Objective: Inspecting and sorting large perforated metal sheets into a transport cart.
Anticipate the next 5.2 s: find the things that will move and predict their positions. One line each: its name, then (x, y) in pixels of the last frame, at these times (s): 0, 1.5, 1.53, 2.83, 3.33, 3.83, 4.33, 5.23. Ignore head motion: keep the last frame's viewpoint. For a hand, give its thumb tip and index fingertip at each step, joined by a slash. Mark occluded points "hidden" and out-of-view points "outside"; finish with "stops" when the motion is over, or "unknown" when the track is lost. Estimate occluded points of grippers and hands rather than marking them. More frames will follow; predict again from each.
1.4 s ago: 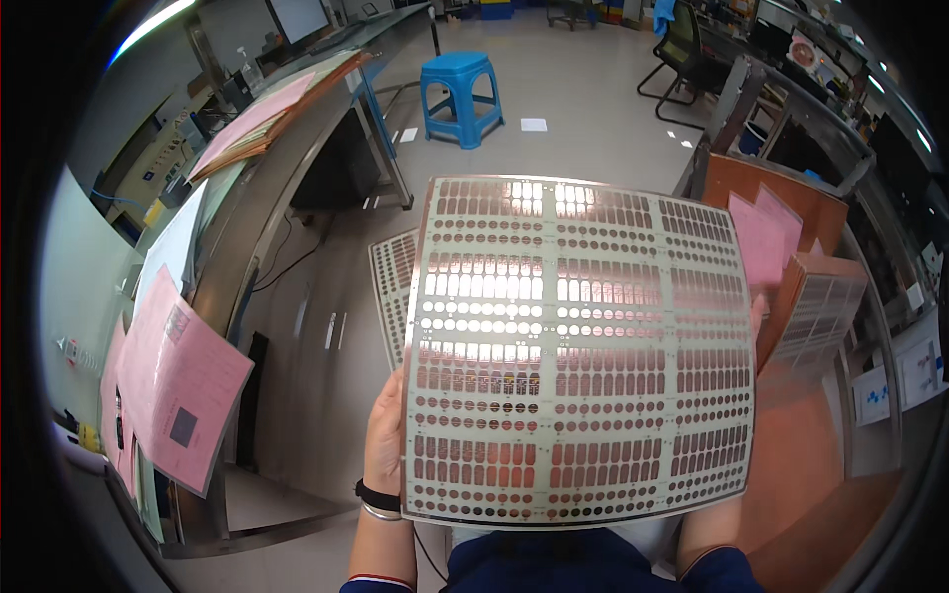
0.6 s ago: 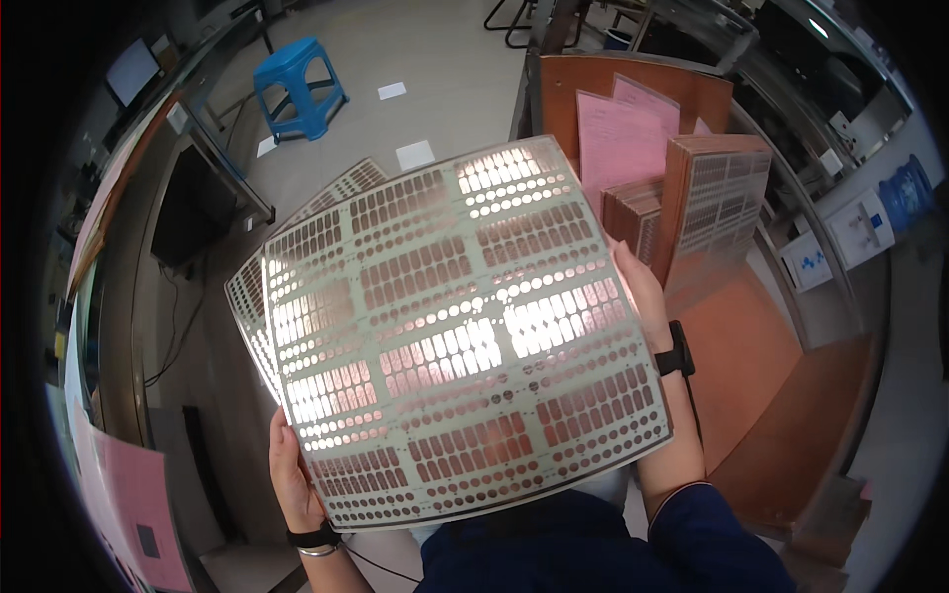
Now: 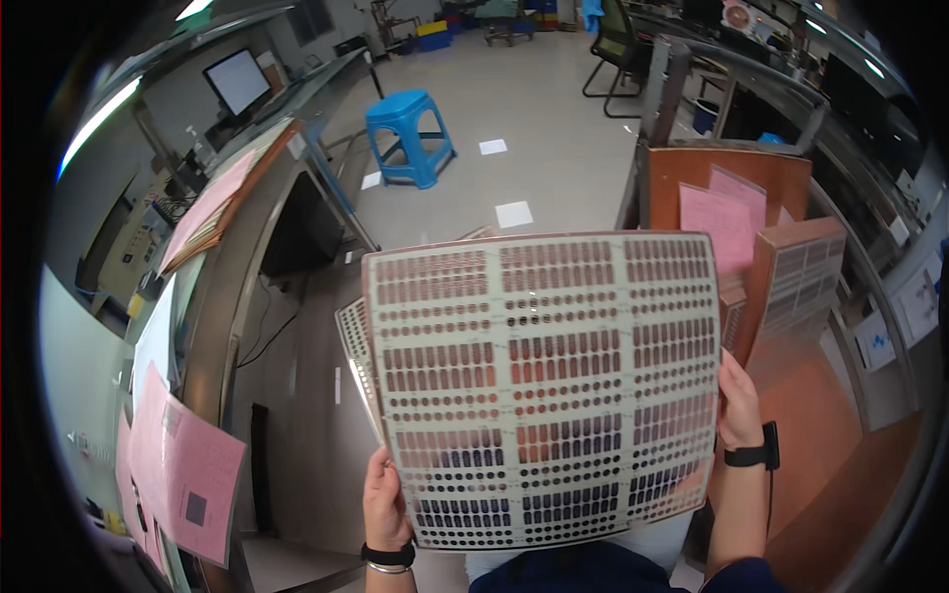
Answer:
copper-patterned perforated sheet: (560, 388) (829, 405) (829, 399) (791, 299) stops
copper-patterned perforated sheet: (354, 338) (354, 338) (354, 338) (453, 356) (457, 381) (462, 379) (493, 361) (461, 428)
left hand: (386, 469)/(391, 441) (392, 431)/(397, 410) (393, 430)/(398, 410) (396, 450)/(387, 452) (368, 457)/(391, 465) (371, 478)/(394, 477) (320, 467)/(362, 467) (351, 456)/(367, 451)
right hand: (723, 362)/(705, 340) (781, 433)/(785, 430) (779, 426)/(785, 423) (598, 384)/(595, 361) (604, 422)/(597, 399) (635, 395)/(625, 380) (653, 387)/(637, 377) (645, 429)/(623, 429)

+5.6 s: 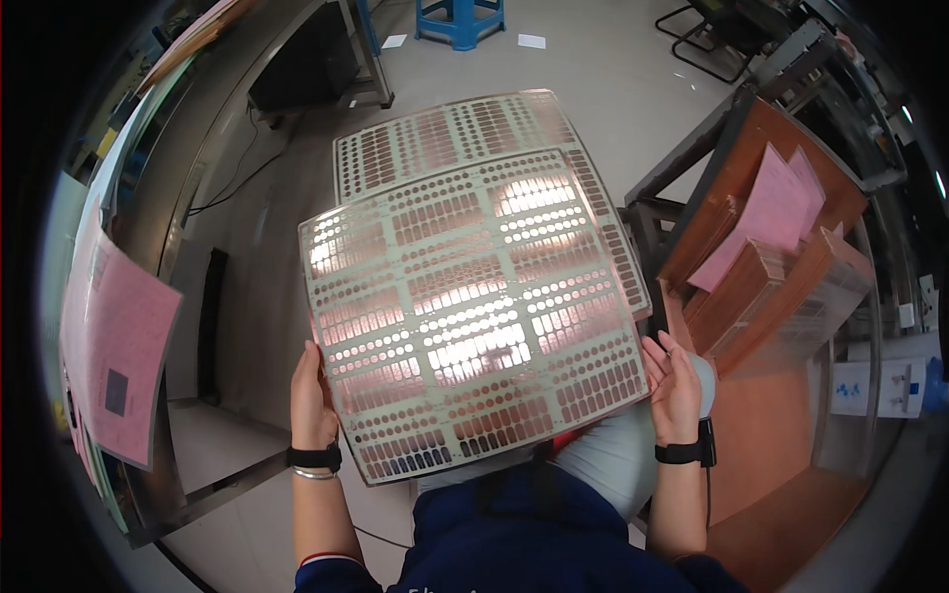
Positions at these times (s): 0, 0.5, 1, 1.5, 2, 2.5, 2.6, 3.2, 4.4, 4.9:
copper-patterned perforated sheet: (469, 311) (473, 309) (492, 292) (632, 366) (655, 341) (622, 301) (581, 282) (538, 261) (561, 202) (607, 229)
left hand: (309, 341)/(334, 336) (312, 346)/(335, 342) (297, 339)/(319, 336) (359, 325)/(358, 300) (449, 316)/(423, 260) (379, 358)/(400, 366) (355, 351)/(373, 359) (314, 344)/(335, 346) (349, 338)/(359, 298) (344, 327)/(362, 295)
right hand: (680, 349)/(660, 336) (671, 350)/(656, 334) (677, 336)/(663, 334) (753, 257)/(738, 238) (728, 311)/(706, 285) (699, 321)/(672, 293) (721, 316)/(695, 290) (695, 316)/(665, 296) (678, 396)/(679, 351) (674, 413)/(680, 356)

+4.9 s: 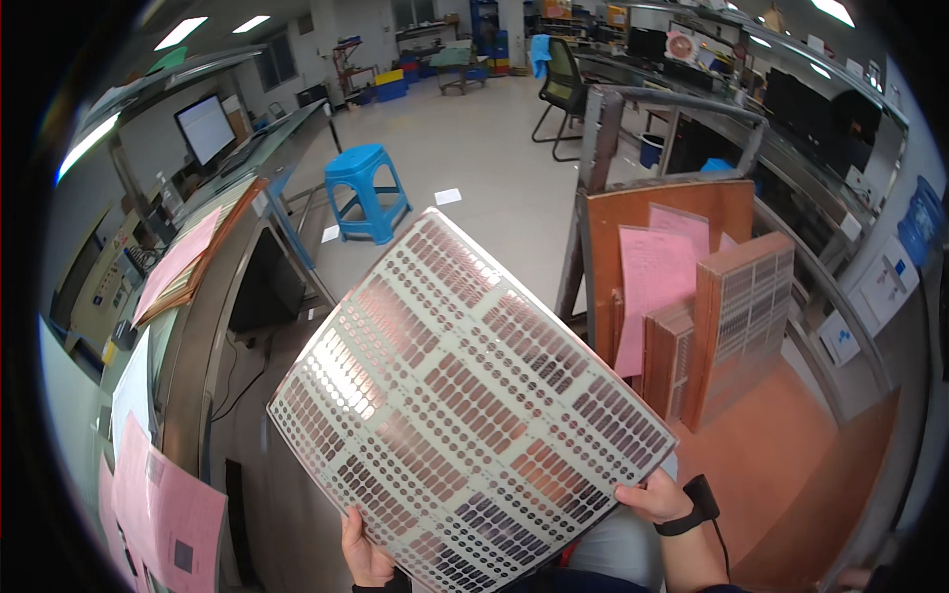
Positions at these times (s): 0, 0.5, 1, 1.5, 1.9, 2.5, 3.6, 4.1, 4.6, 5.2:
copper-patterned perforated sheet: (454, 409) (481, 416) (587, 358) (833, 391) (793, 400) (747, 319) stops
copper-patterned perforated sheet: (345, 417) (345, 417) (345, 417) (345, 417) (345, 417) (426, 409) (399, 463) (417, 455) (411, 405) (392, 463)
left hand: (349, 506)/(356, 483) (348, 503)/(368, 484) (372, 479)/(389, 447) (408, 480)/(414, 452) (402, 484)/(407, 463) (358, 497)/(349, 487) (340, 542)/(363, 536) (340, 539)/(362, 535) (308, 526)/(334, 500) (332, 526)/(340, 519)
right hand: (617, 491)/(609, 446) (613, 487)/(600, 447) (622, 496)/(609, 467) (791, 441)/(800, 427) (741, 428)/(748, 423) (580, 429)/(576, 405) (577, 458)/(568, 462) (589, 453)/(578, 460) (604, 437)/(588, 416) (620, 444)/(596, 444)

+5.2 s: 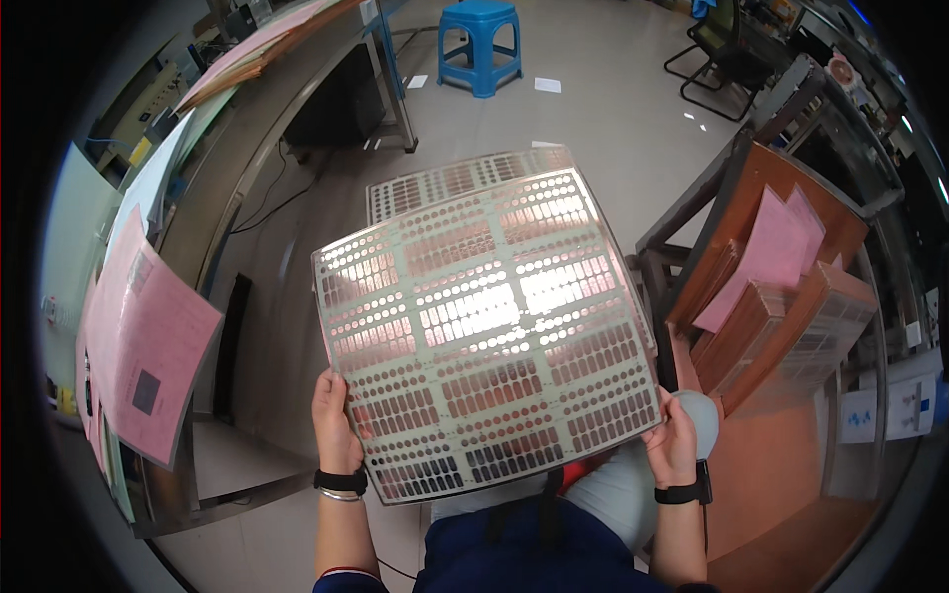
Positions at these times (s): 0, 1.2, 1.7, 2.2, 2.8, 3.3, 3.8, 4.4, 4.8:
copper-patterned perforated sheet: (477, 326) (493, 340) (577, 270) (558, 335) (550, 254) (558, 269) (573, 315) (530, 288) (492, 332)
left hand: (338, 377)/(349, 370) (329, 375)/(337, 390) (251, 356)/(264, 332) (303, 282)/(361, 257) (398, 380)/(444, 345) unknown
right hand: (680, 396)/(656, 384) (666, 401)/(648, 423) (707, 380)/(697, 359) (717, 340)/(716, 304) (703, 350)/(689, 322) (754, 379)/(722, 355) (711, 399)/(693, 366) (729, 377)/(713, 359) (677, 387)/(657, 375)

